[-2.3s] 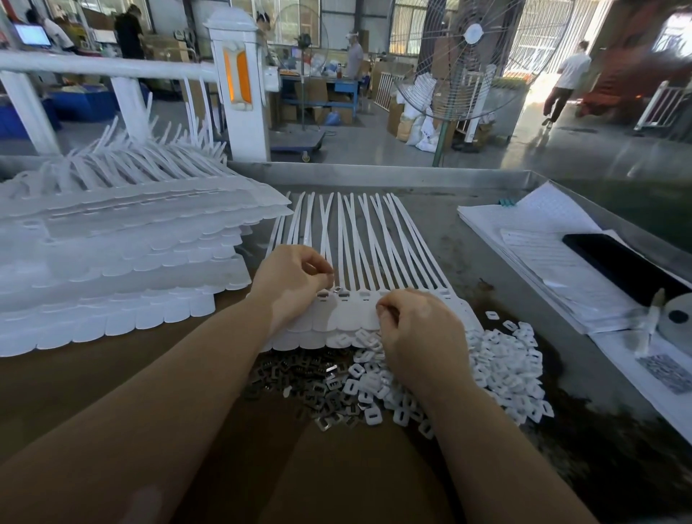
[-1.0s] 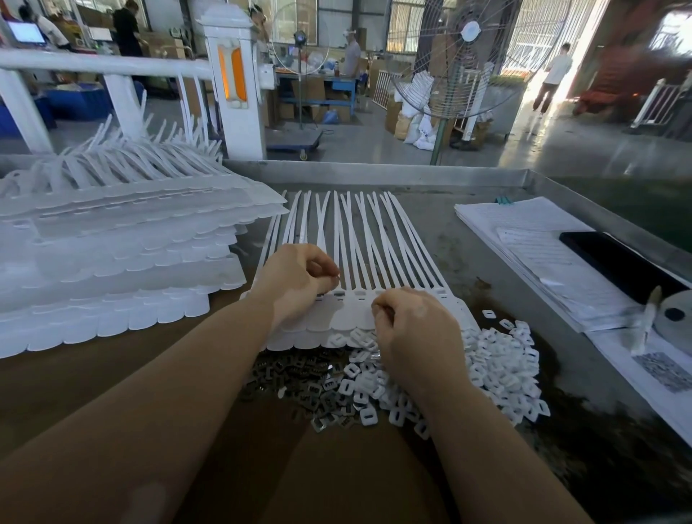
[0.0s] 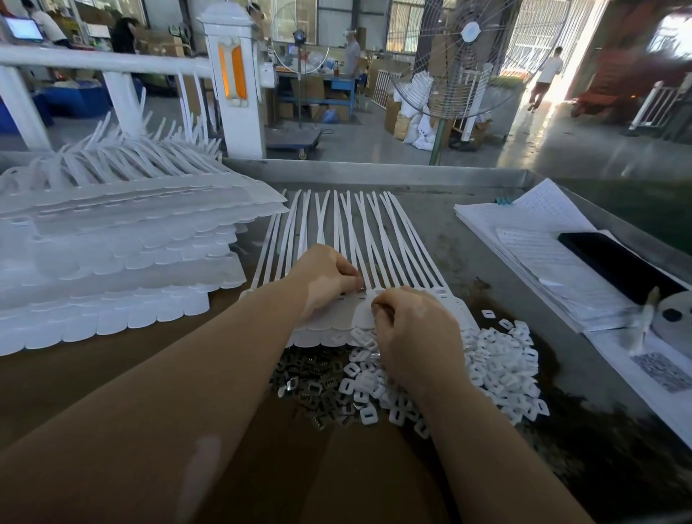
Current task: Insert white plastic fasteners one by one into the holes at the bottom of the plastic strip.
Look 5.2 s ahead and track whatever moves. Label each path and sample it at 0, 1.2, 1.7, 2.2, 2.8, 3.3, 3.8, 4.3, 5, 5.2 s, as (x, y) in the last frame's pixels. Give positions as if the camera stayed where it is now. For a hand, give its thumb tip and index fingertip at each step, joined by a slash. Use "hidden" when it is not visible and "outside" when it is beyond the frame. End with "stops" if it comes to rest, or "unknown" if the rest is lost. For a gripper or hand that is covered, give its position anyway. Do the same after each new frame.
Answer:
small metal clip: hidden hidden hidden hidden hidden hidden (335, 333) (360, 279) (376, 284) (376, 290)
left hand: (364, 280)/(364, 279) (333, 290)/(362, 285) (346, 289)/(359, 288) (343, 362)/(359, 357) (350, 348)/(354, 345) (334, 385)/(350, 370) (342, 329)/(343, 333) (355, 280)/(368, 275) (374, 277)/(380, 278) (379, 280)/(381, 284)
right hand: (379, 297)/(373, 303) (378, 297)/(372, 305) (378, 298)/(374, 306) (377, 298)/(371, 302) (375, 300)/(369, 303) (368, 300)/(365, 306) (368, 301)/(365, 307) (368, 299)/(363, 304) (393, 296)/(387, 303) (392, 295)/(386, 302)

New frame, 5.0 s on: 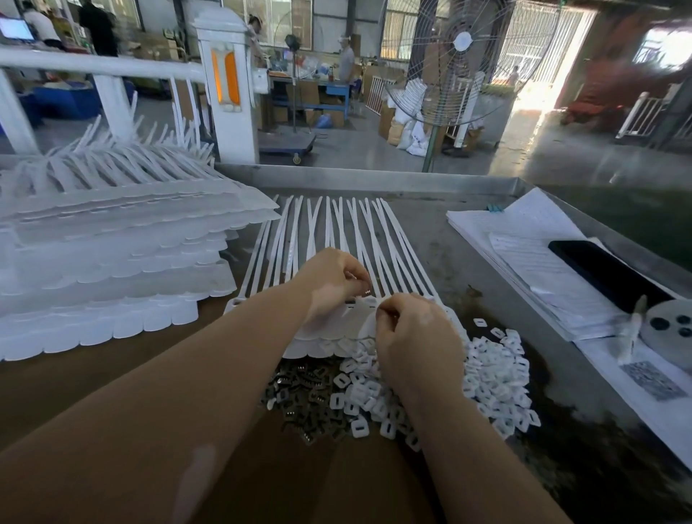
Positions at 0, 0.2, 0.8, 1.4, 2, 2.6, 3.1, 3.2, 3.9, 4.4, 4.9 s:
left hand: (367, 285)/(373, 286) (372, 288)/(375, 292) (377, 295)/(374, 297) (339, 296)/(346, 295) (260, 293)/(266, 286) (245, 294)/(252, 286) (257, 306)/(259, 280) (255, 306)/(255, 275) (268, 305)/(265, 280) stops
right hand: (386, 304)/(380, 311) (385, 304)/(379, 311) (386, 303)/(380, 311) (385, 305)/(379, 306) (364, 302)/(368, 296) (404, 297)/(386, 285) (376, 297)/(368, 288) (369, 296)/(359, 289) (282, 394)/(275, 364) (291, 381)/(279, 357) (292, 376)/(287, 375)

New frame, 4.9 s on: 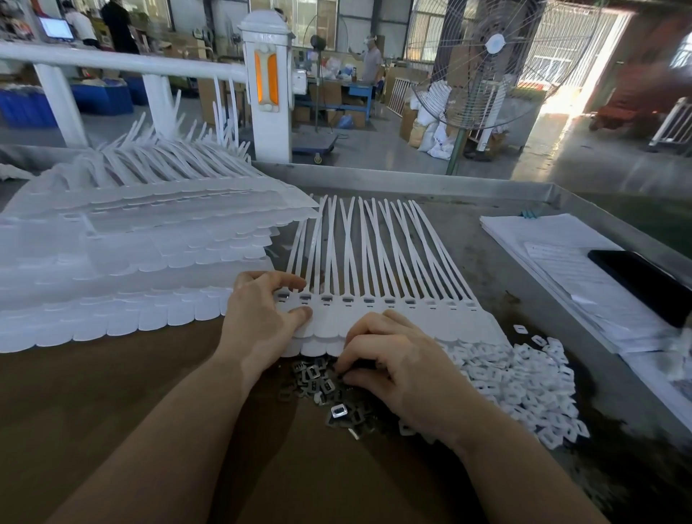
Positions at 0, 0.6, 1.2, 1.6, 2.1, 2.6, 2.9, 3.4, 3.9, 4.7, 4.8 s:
small metal clip: (338, 375) (387, 307) hidden hidden hidden hidden (425, 296) (418, 302) (424, 304) (423, 297) (425, 298)
left hand: (310, 304)/(307, 277) (305, 292)/(300, 281) (345, 302)/(349, 298) (382, 292)/(411, 292) (381, 300)/(411, 292) (397, 294)/(409, 288) (426, 290)/(428, 294) (416, 307)/(422, 297) (419, 306)/(424, 305) (422, 287)/(424, 291) (426, 290)/(427, 294)
right hand: (338, 370)/(334, 369) (390, 309)/(383, 308) (434, 301)/(429, 304) (432, 301)/(424, 307) (432, 300)/(426, 304) (430, 300)/(424, 304) (432, 293)/(426, 296) (427, 298)/(412, 296) (432, 303)/(422, 301) (451, 303)/(435, 297) (450, 302)/(434, 295)

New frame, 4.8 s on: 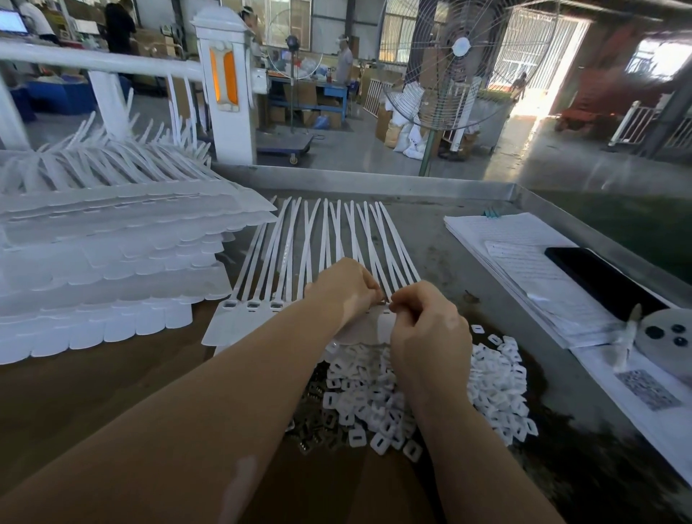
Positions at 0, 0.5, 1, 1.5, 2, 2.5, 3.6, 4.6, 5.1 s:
left hand: (385, 293)/(386, 298) (384, 299)/(388, 299) (368, 290)/(391, 296) (356, 310)/(391, 294) (340, 363)/(347, 370) (330, 385)/(342, 378) (342, 300)/(346, 304) (342, 372)/(351, 368) (343, 301)/(352, 299)
right hand: (405, 305)/(390, 300) (406, 303)/(390, 299) (411, 304)/(394, 295) (408, 302)/(395, 296) (399, 306)/(385, 303) (393, 308)/(378, 306) (353, 305)/(344, 301) (367, 307)/(357, 305) (368, 307)/(360, 304)

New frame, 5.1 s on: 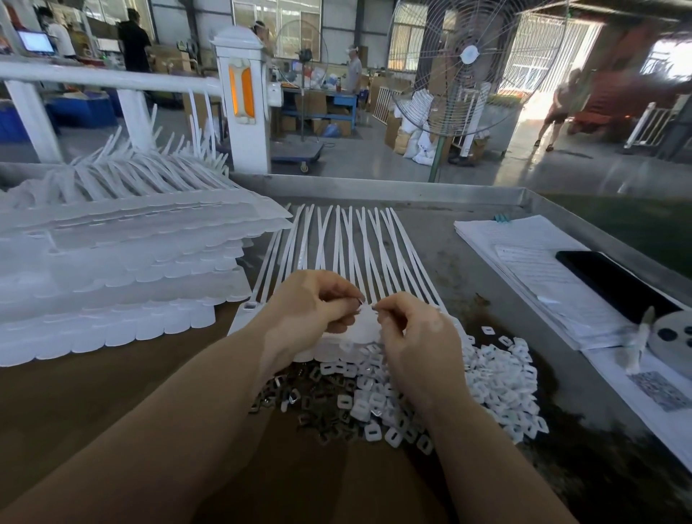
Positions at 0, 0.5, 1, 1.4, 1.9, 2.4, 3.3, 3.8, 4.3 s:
small metal clip: (362, 303) (373, 307) (402, 297) (402, 302) (415, 304) stops
left hand: (358, 302)/(366, 300) (373, 299)/(377, 291) (401, 295)/(404, 289) (402, 294)/(404, 298) (417, 295)/(412, 295) (420, 298)/(412, 301) (407, 296)/(415, 296) (407, 299)/(417, 298) (397, 294)/(409, 292)
right hand: (381, 308)/(374, 306) (380, 314)/(373, 315) (357, 336)/(361, 341) (348, 350)/(348, 354) (353, 345)/(355, 350) (359, 344)/(368, 350) (354, 345)/(365, 352) (353, 344)/(360, 354) (362, 331)/(364, 340)

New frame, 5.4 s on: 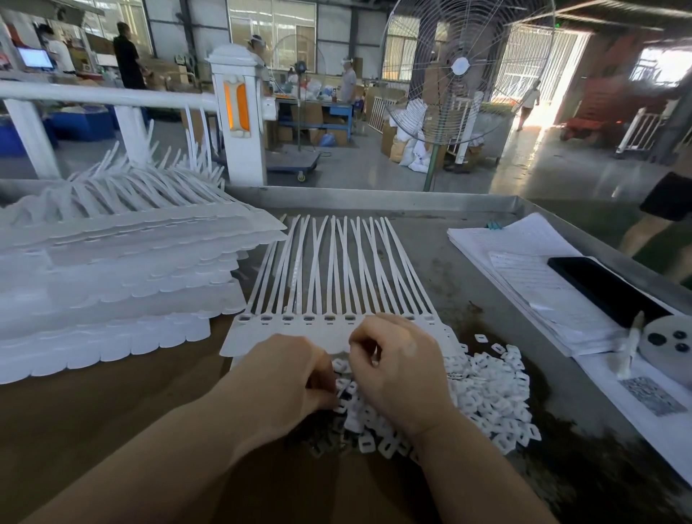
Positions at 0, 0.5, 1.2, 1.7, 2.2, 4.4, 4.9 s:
left hand: (348, 390)/(350, 380) (340, 354)/(349, 352) (342, 341)/(344, 341) (332, 393)/(349, 383) (337, 347)/(337, 344) unknown

